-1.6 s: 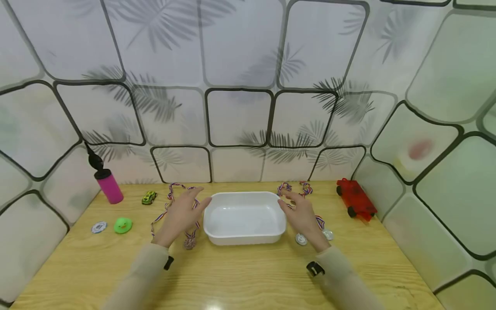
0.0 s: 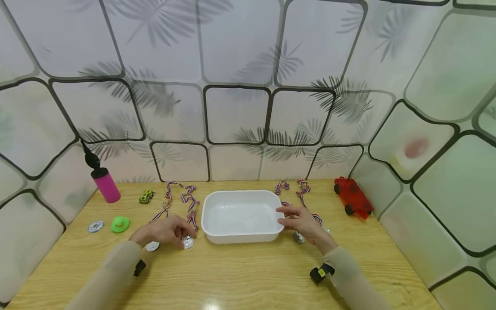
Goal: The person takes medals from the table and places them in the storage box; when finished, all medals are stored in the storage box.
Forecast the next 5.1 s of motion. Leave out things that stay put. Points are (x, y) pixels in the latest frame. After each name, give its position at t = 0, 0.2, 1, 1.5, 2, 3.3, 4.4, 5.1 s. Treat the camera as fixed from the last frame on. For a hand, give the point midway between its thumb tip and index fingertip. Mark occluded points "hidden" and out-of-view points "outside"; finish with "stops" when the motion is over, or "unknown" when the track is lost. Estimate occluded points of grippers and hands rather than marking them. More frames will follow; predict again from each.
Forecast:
silver medal with striped ribbon: (188, 242) (187, 242) (187, 241) (187, 238) (188, 225) (185, 166) (209, 149) (226, 163)
left hand: (190, 243) (189, 243) (189, 244) (190, 242) (190, 224) (186, 166) (211, 149) (226, 163)

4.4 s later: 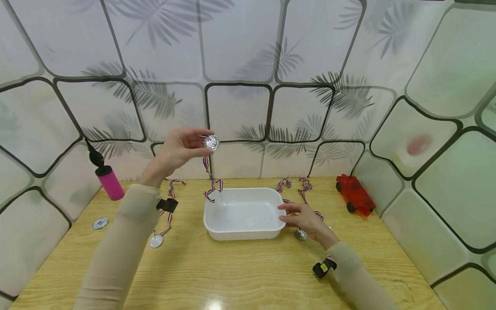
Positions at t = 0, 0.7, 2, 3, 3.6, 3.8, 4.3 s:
silver medal with striped ribbon: (212, 144) (228, 158) (227, 192) (231, 202) (235, 209) (234, 210) (234, 214)
left hand: (213, 144) (228, 158) (228, 192) (230, 202) (233, 208) (233, 210) (232, 214)

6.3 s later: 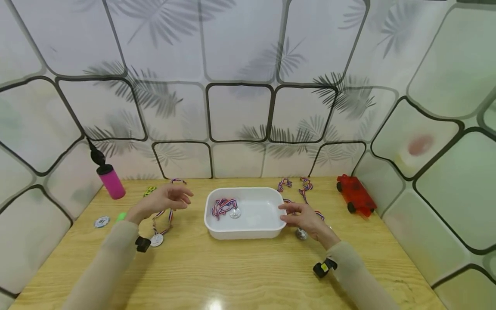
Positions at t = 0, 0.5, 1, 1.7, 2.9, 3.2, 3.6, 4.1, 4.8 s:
silver medal with striped ribbon: (157, 239) (157, 239) (157, 239) (160, 241) (162, 238) (166, 231) (173, 224) (174, 219) (175, 203)
left hand: (190, 200) (174, 206) (163, 224) (159, 237) (164, 236) (168, 233) (173, 223) (176, 209) (179, 192)

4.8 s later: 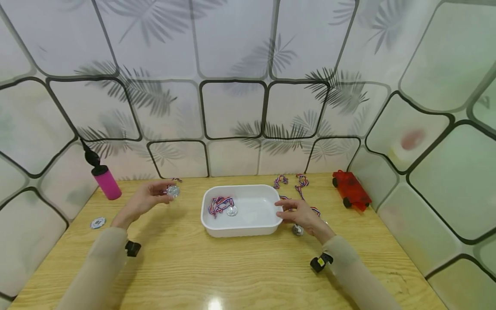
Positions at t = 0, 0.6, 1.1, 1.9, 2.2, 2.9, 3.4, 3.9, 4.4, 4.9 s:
silver medal with striped ribbon: (173, 191) (178, 172) (181, 158) (192, 143) (198, 140) (215, 157) (221, 177) (224, 192) (227, 202) (230, 210)
left hand: (176, 191) (181, 170) (183, 157) (194, 142) (198, 139) (216, 157) (222, 177) (227, 192) (228, 202) (231, 211)

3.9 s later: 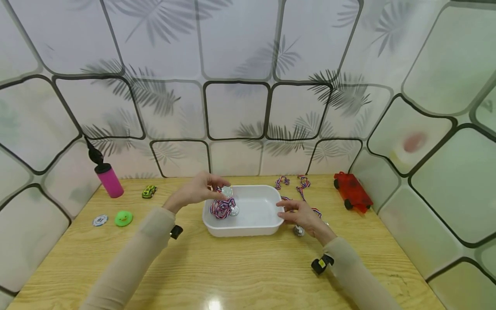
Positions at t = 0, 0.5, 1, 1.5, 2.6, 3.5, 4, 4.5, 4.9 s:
silver medal with striped ribbon: (226, 192) (229, 201) (232, 210) (237, 215) (241, 220) stops
left hand: (229, 192) (231, 202) (233, 211) (237, 215) (234, 211) (215, 202) (207, 204) stops
right hand: (278, 210) (278, 209) (277, 209) (277, 209) (278, 209) (288, 209) (307, 205) (322, 209) (321, 215)

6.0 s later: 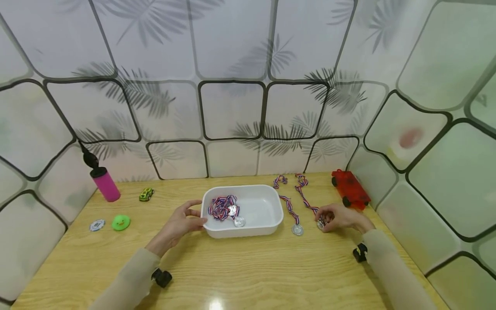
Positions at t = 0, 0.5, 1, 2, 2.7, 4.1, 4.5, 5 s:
silver medal with striped ribbon: (322, 224) (318, 221) (316, 195) (311, 164) (302, 150) (262, 162) (258, 174) (253, 186)
right hand: (319, 225) (314, 218) (316, 195) (311, 163) (302, 150) (263, 163) (258, 174) (254, 186)

